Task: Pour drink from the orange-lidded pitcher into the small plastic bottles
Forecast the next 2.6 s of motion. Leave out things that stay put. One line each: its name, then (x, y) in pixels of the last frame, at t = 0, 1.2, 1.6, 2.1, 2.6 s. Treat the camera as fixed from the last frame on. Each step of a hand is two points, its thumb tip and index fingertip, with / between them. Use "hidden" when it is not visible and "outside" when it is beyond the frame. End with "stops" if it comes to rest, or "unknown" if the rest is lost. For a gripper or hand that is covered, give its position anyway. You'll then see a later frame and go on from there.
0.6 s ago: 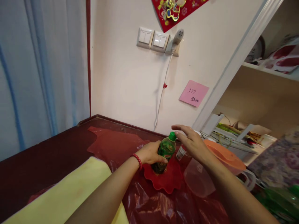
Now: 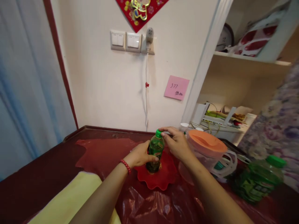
small green plastic bottle with green cap: (155, 152) (157, 150) (157, 150) (156, 150) (159, 140)
left hand: (157, 160)/(157, 147) (159, 156)/(160, 141) (159, 157)/(160, 142) (160, 155)/(159, 143) (163, 144)/(158, 134)
right hand: (162, 133)/(158, 131) (167, 129)/(161, 124) (164, 132)/(161, 124) (170, 122)/(168, 118) (189, 186)/(181, 189)

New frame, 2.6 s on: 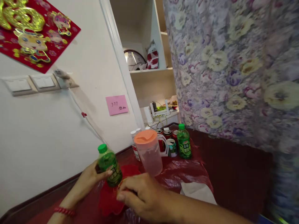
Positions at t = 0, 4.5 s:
left hand: (113, 168)/(111, 160) (42, 184)/(11, 155)
right hand: (119, 196)/(119, 202) (128, 149)/(127, 115)

